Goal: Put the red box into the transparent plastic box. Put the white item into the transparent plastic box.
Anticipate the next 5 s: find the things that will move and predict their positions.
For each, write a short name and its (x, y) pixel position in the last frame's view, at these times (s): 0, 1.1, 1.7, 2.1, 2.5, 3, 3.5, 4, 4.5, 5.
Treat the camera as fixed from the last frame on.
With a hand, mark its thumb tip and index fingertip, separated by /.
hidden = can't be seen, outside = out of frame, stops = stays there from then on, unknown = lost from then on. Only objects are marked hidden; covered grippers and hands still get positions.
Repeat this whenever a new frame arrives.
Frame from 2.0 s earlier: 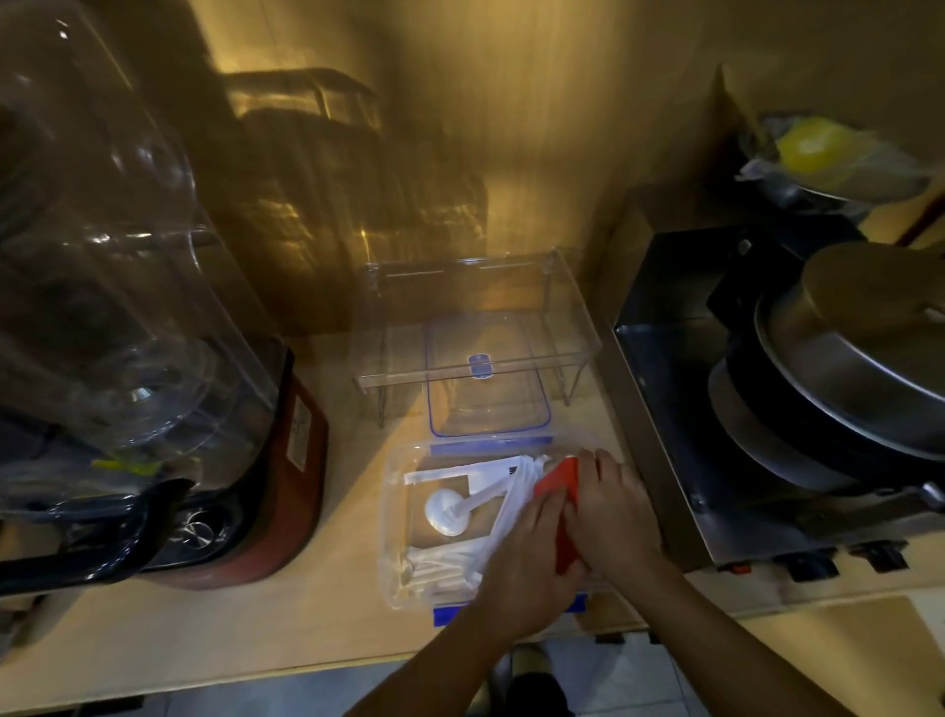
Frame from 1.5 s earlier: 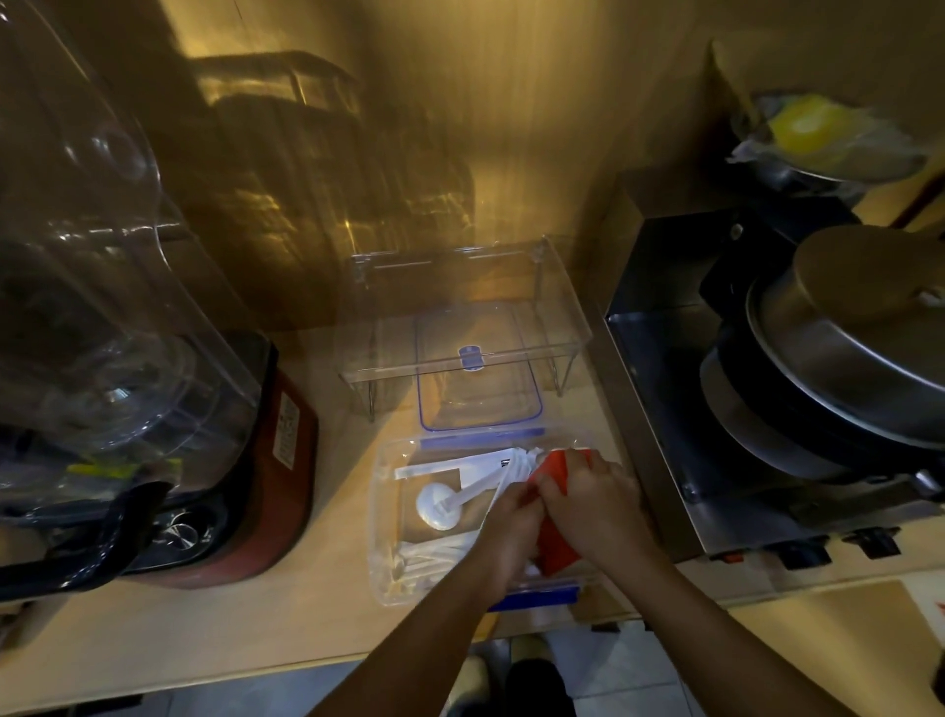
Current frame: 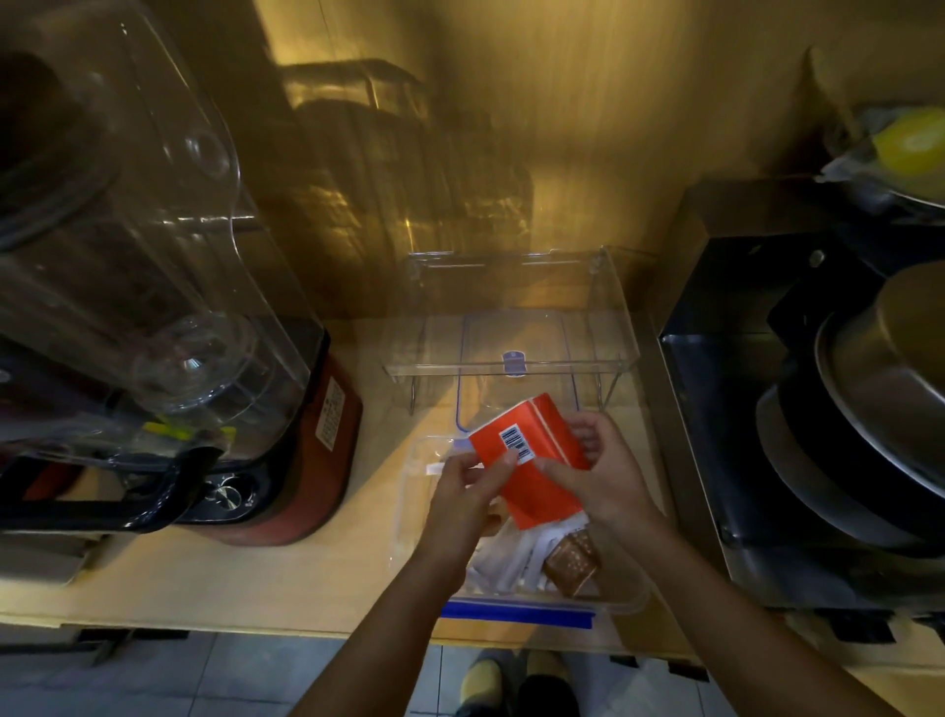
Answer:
red box: (532, 460) (395, 466) (415, 458) (436, 462) (442, 465) (478, 477) (485, 483) (478, 494) stops
round white item: (460, 506) (460, 506) (461, 527) (497, 535) (509, 533) (504, 541) (515, 546) (523, 549) (532, 552) (535, 552)
bunch of white wrapped sticks: (512, 554) (497, 554) (506, 548) (521, 561) (531, 552) (530, 559) (544, 565) stops
left hand: (514, 453)/(501, 450) (374, 441)/(342, 450) (372, 458)/(366, 462) (397, 471)/(378, 473) (404, 477)/(386, 482) (443, 491)/(423, 501) (443, 484)/(450, 500) (516, 537)/(524, 474) (496, 534)/(529, 481) (509, 536)/(531, 479)
right hand: (531, 458)/(558, 413) (489, 492)/(482, 458) (461, 520)/(452, 490) (486, 552)/(473, 504) (513, 493)/(509, 473) (502, 534)/(495, 502) (516, 547)/(512, 511) (507, 544)/(508, 507) (517, 556)/(518, 530) (511, 554)/(529, 536)

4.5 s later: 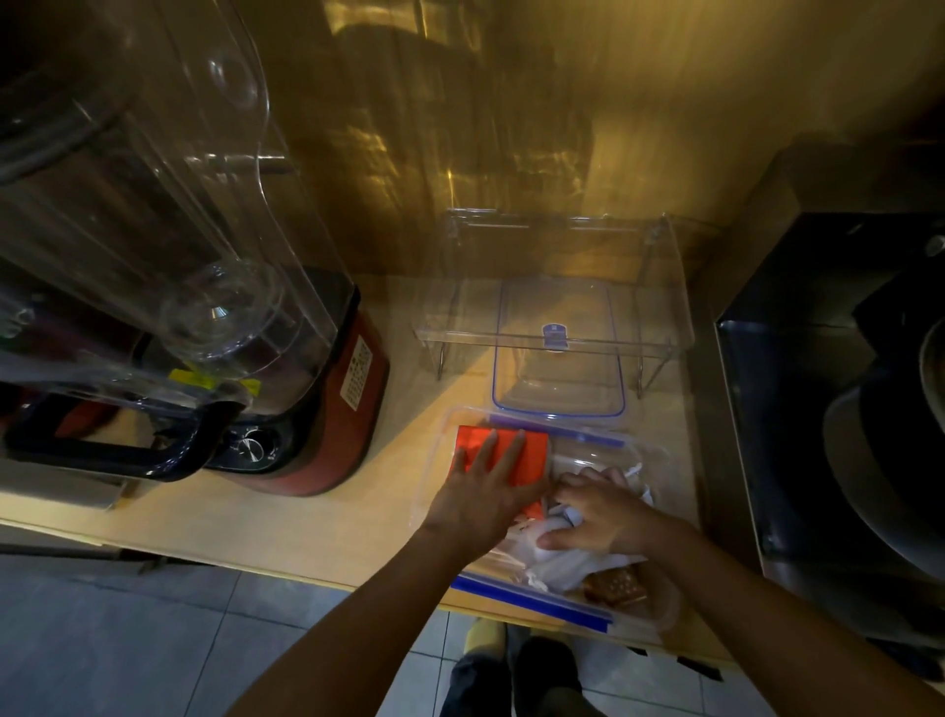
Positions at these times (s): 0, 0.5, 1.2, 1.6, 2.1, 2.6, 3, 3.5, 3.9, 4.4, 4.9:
round white item: (551, 534) (553, 535) (557, 536) (557, 536) (557, 536) (557, 536) (559, 536) (560, 536) (561, 536) (572, 511) (573, 473)
bunch of white wrapped sticks: (569, 562) (568, 560) (564, 549) (567, 545) (575, 553) (556, 484) (560, 526) (526, 550) (543, 567) stops
left hand: (515, 511)/(555, 463) (528, 516)/(557, 461) (516, 478)/(526, 454) (528, 500)/(538, 493) (581, 534)/(570, 520) (518, 446)/(521, 433) (544, 527)/(565, 430) (493, 543)/(505, 505) (500, 535)/(516, 527) (500, 540)/(509, 535) (502, 529)/(507, 525)
right hand: (535, 536)/(538, 509) (529, 534)/(549, 517) (549, 497)/(552, 499) (555, 504)/(544, 498) (590, 548)/(566, 508) (567, 505)/(563, 486) (523, 517)/(524, 490) (547, 562)/(538, 538) (564, 538)/(554, 516) (564, 531)/(555, 482) (583, 520)/(577, 520)

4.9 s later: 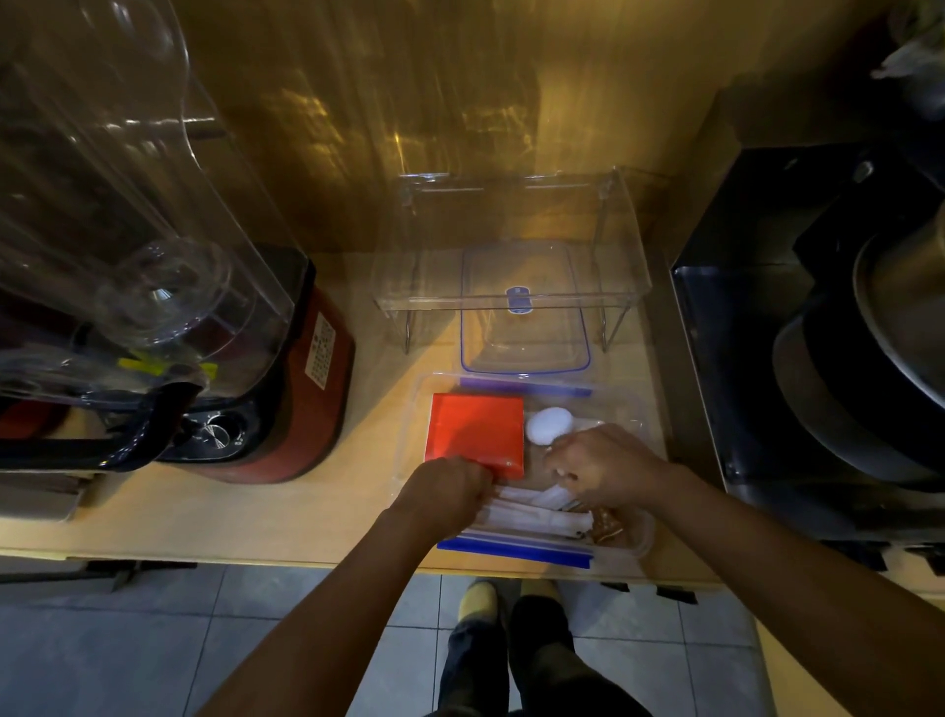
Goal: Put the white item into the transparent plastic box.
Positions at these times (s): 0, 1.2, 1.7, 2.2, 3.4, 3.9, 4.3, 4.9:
left hand: (483, 490)/(487, 486) (480, 494)/(488, 487) (471, 458)/(484, 451) (478, 499)/(479, 500) (486, 500)/(505, 474) (482, 497)/(497, 483) (467, 478)/(469, 469) (485, 499)/(500, 490)
right hand: (560, 471)/(554, 472) (576, 468)/(570, 463) (557, 490)/(577, 493) (567, 479)/(566, 473) (530, 503)/(527, 494) (532, 500)/(529, 500) (529, 477)/(540, 458) (518, 503)/(519, 495)

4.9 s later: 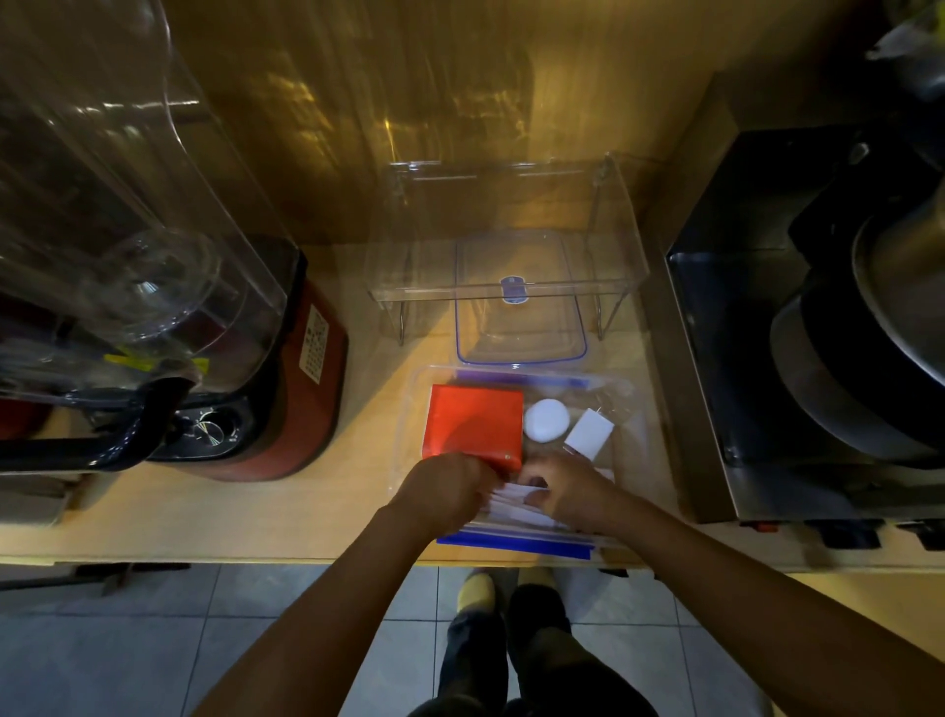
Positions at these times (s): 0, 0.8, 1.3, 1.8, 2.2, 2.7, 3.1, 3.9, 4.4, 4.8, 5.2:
left hand: (486, 490)/(500, 480) (493, 489)/(509, 470) (488, 484)/(491, 469) (487, 484)/(498, 470) (477, 478)/(498, 472) (479, 486)/(499, 466) (480, 503)/(491, 481) (491, 490)/(486, 479) (522, 459)/(529, 434) (542, 463)/(546, 408) (542, 457)/(539, 398)
right hand: (519, 493)/(519, 485) (573, 509)/(575, 511) (544, 498)/(543, 504) (554, 501)/(543, 496) (558, 490)/(546, 493) (526, 507)/(534, 492) (525, 522)/(521, 465) (527, 526)/(511, 486) (559, 443)/(554, 401) (548, 476)/(550, 398) (568, 454)/(566, 423)

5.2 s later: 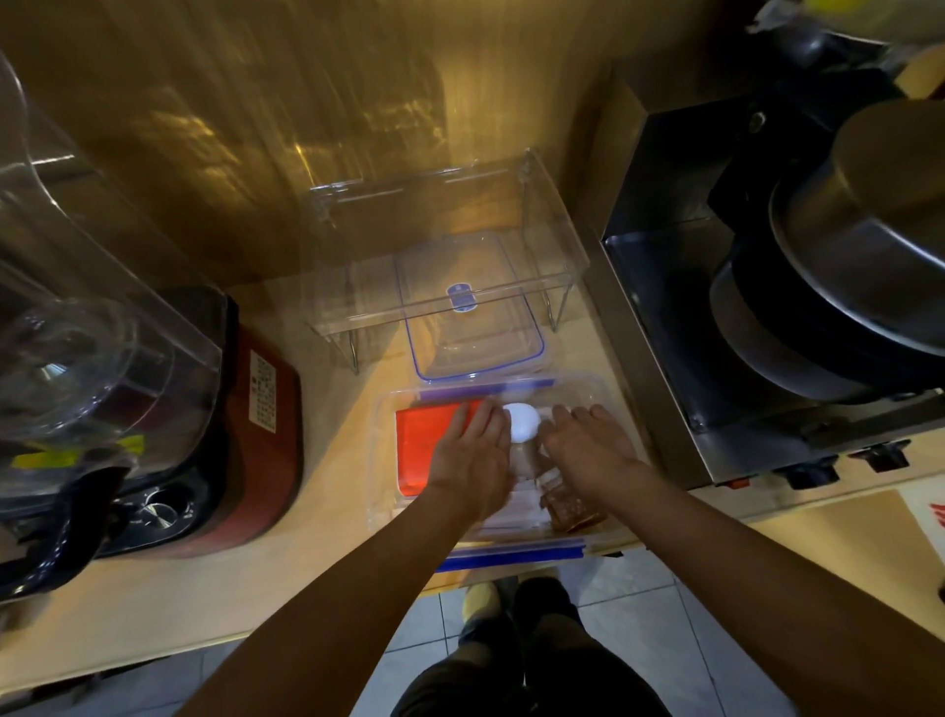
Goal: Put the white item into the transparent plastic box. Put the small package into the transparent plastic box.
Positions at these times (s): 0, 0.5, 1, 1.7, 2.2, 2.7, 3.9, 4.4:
small brown and white packets: (567, 504) (567, 504) (567, 504) (567, 504) (561, 505) (564, 507) (533, 399) (516, 418)
left hand: (520, 460)/(506, 401) (521, 459)/(506, 406) (526, 469)/(509, 413) (523, 465)/(510, 411) (521, 466)/(510, 410) (522, 466)/(509, 413) (504, 421)/(517, 407) (496, 409)/(513, 397)
right hand: (545, 452)/(537, 421) (527, 464)/(529, 424) (535, 467)/(530, 433) (514, 475)/(529, 462) (547, 508)/(544, 463) (536, 505)/(542, 489) (556, 391)/(557, 385) (514, 416)/(516, 409)

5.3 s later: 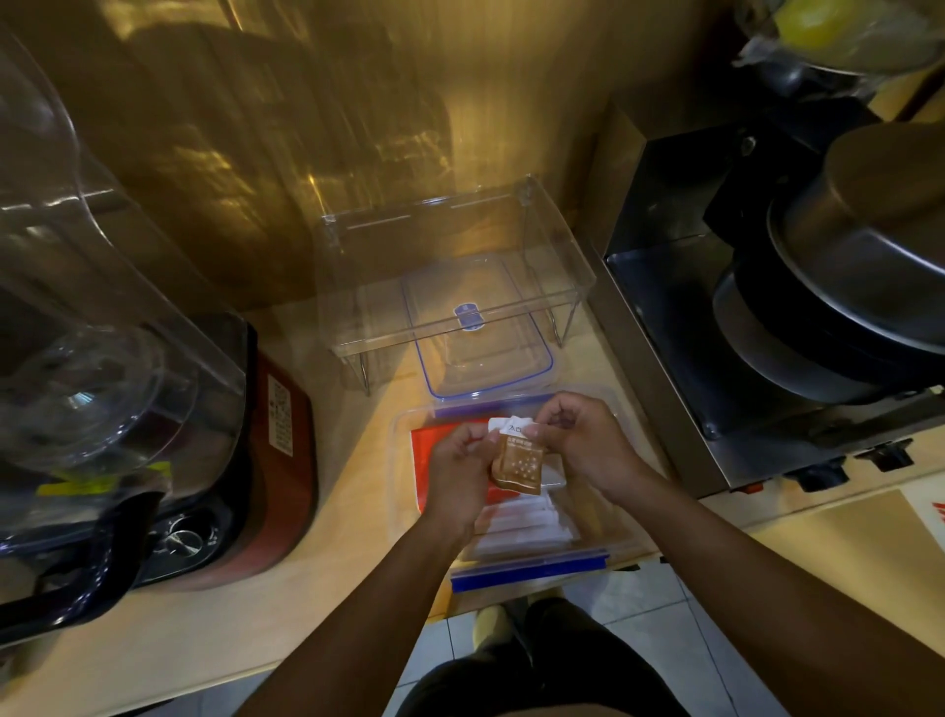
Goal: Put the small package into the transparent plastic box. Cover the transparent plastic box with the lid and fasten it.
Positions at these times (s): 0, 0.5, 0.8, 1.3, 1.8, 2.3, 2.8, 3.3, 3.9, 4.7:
small brown and white packets: (517, 455) (524, 467) (580, 484) (591, 506) (592, 515) (589, 508) stops
clear lid with blue rim: (472, 321) (472, 321) (472, 321) (472, 321) (472, 321) (472, 321) (475, 318) (465, 306) (489, 350) (527, 431)
left hand: (491, 430)/(506, 436) (508, 443)/(514, 455) (558, 462)/(557, 464) (564, 467)/(564, 470) (563, 481)/(561, 485) (462, 372)/(466, 372) (443, 361)/(407, 372) (426, 357)/(407, 370) (410, 371)/(429, 380) (407, 445)/(417, 439)
right hand: (526, 431)/(534, 429) (525, 441)/(518, 429) (580, 447)/(572, 455) (579, 467)/(571, 457) (569, 451)/(553, 443) (563, 379)/(558, 373) (522, 348)/(532, 360) (525, 337)/(533, 331) (578, 360)/(581, 333) (623, 403)/(622, 356)

